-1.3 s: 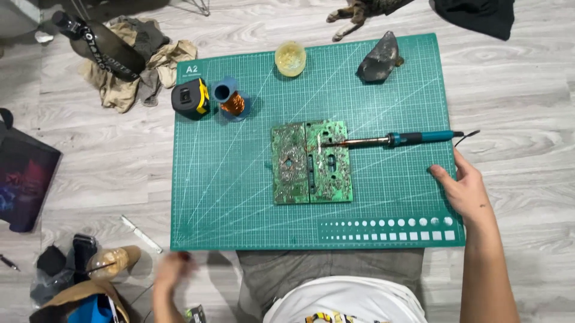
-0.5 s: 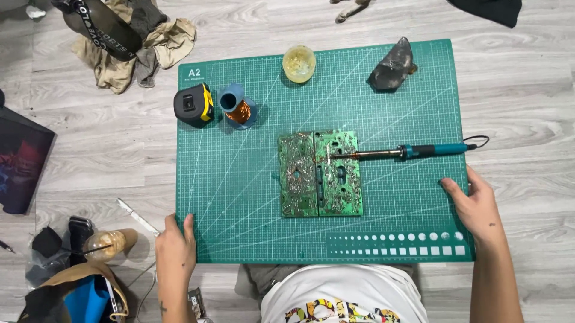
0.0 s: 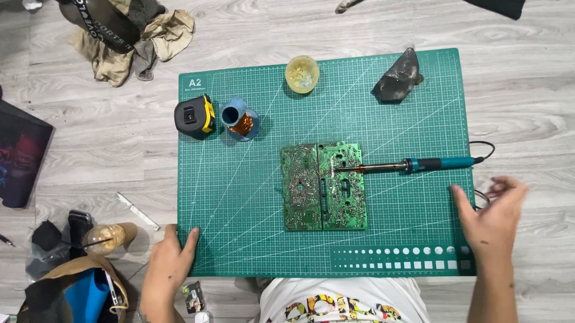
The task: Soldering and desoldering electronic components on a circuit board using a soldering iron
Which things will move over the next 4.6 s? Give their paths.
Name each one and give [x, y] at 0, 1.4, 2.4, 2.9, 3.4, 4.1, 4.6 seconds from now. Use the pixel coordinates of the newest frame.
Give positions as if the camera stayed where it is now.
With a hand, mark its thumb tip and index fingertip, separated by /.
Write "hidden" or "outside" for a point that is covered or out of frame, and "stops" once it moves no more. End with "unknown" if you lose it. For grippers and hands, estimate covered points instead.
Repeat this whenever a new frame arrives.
teal-handled soldering iron: [411, 165] [396, 166] [388, 166] [387, 166] [387, 163] [391, 174] [388, 170]
piece of thin copper wire: [358, 169] [355, 162] [349, 164] [348, 160] [349, 160] [355, 174] [352, 165]
left hand: [193, 231]/[177, 235] [347, 164]/[354, 159] [341, 164]/[348, 155] [340, 163]/[345, 157] [340, 162]/[346, 152] [343, 173]/[350, 164] [339, 166]/[347, 162]
right hand: [456, 188]/[492, 178] [363, 154]/[360, 153] [358, 153]/[346, 158] [354, 149]/[351, 147] [350, 151]/[347, 138] [352, 165]/[351, 156] [354, 155]/[347, 144]

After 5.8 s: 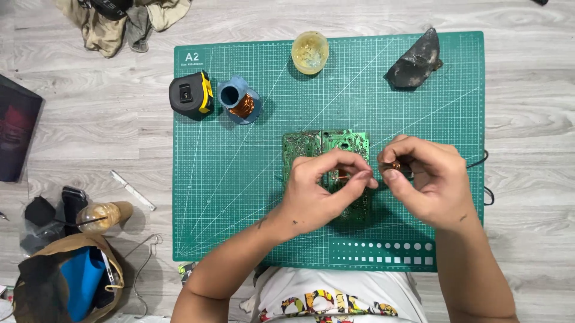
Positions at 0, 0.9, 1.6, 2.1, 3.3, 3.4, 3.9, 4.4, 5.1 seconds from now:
teal-handled soldering iron: [426, 165] [422, 169] [414, 178] [418, 175] [403, 169] [403, 167] [409, 166] [401, 169] [405, 174]
piece of thin copper wire: [382, 172] [378, 168] [372, 172] [375, 182] [371, 189] [370, 189] [356, 176] [361, 170] [367, 161]
left hand: [367, 177]/[369, 169] [358, 180]/[369, 163] [359, 180]/[366, 175] [356, 188]/[362, 183] [352, 189]/[346, 189] [350, 189]/[345, 187] [340, 184]/[329, 179] [344, 177]/[332, 163] [352, 177]/[346, 160]
right hand: [386, 173]/[384, 165] [381, 172]/[397, 163] [373, 171]/[380, 174] [375, 185]/[381, 169] [365, 195]/[369, 178] [364, 194]/[367, 177] [358, 176]/[362, 167] [368, 171]/[358, 156] [371, 163]/[366, 144]

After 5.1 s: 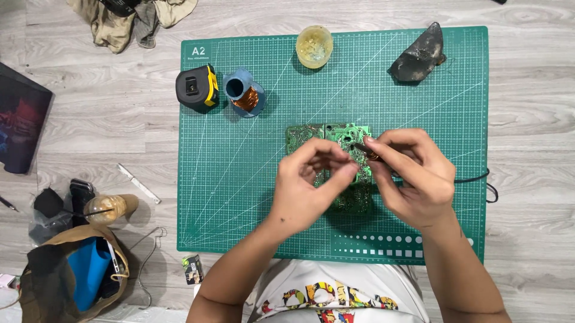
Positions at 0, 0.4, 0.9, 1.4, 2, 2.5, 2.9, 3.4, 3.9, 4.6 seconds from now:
teal-handled soldering iron: [406, 170] [407, 168] [407, 166] [403, 166] [401, 167] [396, 170] [395, 170] stops
piece of thin copper wire: [368, 157] [368, 156] [366, 156] [357, 159] [362, 150] [360, 146] [358, 147] [356, 149] [355, 149] [358, 143]
left hand: [353, 172]/[348, 156] [353, 164]/[363, 154] [355, 163]/[360, 160] [351, 161]/[359, 155] [355, 158]/[354, 150] [353, 145]/[356, 146] [347, 146]/[353, 140] [350, 152]/[357, 152] [344, 147]/[357, 147] [345, 148]/[354, 143]
right hand: [373, 159]/[368, 140] [372, 159]/[368, 137] [373, 159]/[366, 137] [370, 157]/[363, 138] [370, 156]/[362, 133] [366, 148]/[358, 130] [364, 146]/[356, 132] [363, 146]/[357, 134] [363, 147]/[355, 133] [364, 142]/[358, 129]

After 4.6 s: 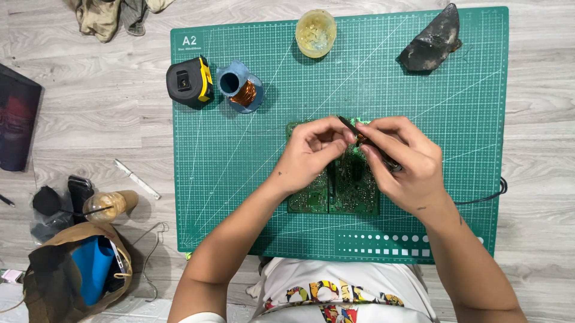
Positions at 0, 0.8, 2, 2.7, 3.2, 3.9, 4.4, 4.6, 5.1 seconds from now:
teal-handled soldering iron: [397, 166] [395, 163] [395, 163] [395, 164] [395, 163] [397, 164] [398, 161] [406, 160] [410, 156]
left hand: [345, 144]/[355, 139] [345, 142]/[350, 132] [353, 143]/[355, 141] [347, 143]/[350, 149] [357, 142]/[355, 133] [358, 143]/[354, 134] [349, 141]/[354, 143] [349, 148]/[360, 147] [359, 148]/[359, 133]
right hand: [365, 140]/[359, 126] [366, 136]/[354, 128] [366, 141]/[364, 143] [363, 143]/[362, 145] [366, 139]/[366, 141] [367, 139]/[363, 142] [367, 138]/[361, 142] [368, 139]/[359, 142] [375, 131]/[370, 138]

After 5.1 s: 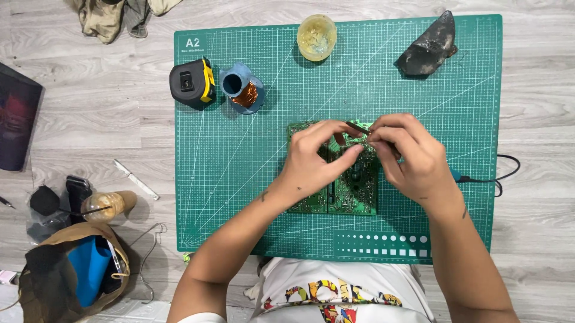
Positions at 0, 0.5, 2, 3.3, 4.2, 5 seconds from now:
right hand: [376, 130]/[370, 137] [372, 134]/[370, 138] [371, 133]/[377, 130] [369, 139]/[370, 132] [367, 136]/[368, 126] [367, 130]/[357, 117]

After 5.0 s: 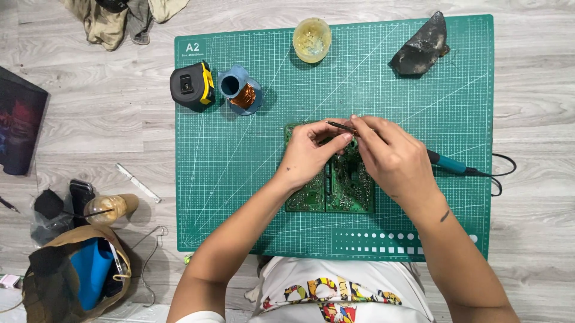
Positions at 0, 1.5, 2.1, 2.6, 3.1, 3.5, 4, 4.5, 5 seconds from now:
teal-handled soldering iron: [403, 149] [409, 162] [409, 173] [410, 162] [409, 158] [401, 159] [400, 157] stops
piece of thin copper wire: [354, 134] [361, 142] [362, 153] [354, 153] [358, 149] [352, 150] [350, 150] [345, 149] [346, 147]
left hand: [351, 137]/[352, 130] [352, 145]/[355, 142] [353, 153]/[353, 152] [341, 154]/[350, 154] [337, 154]/[343, 144] [341, 154]/[341, 149] [341, 151]/[343, 150] [335, 150]/[345, 150] [331, 150]/[334, 144]
right hand: [362, 129]/[352, 116] [366, 140]/[362, 131] [367, 150]/[362, 143] [363, 146]/[355, 144] [364, 142]/[361, 140] [355, 144]/[352, 139] [354, 144]/[351, 140] [351, 142]/[347, 140] [353, 139]/[348, 138]

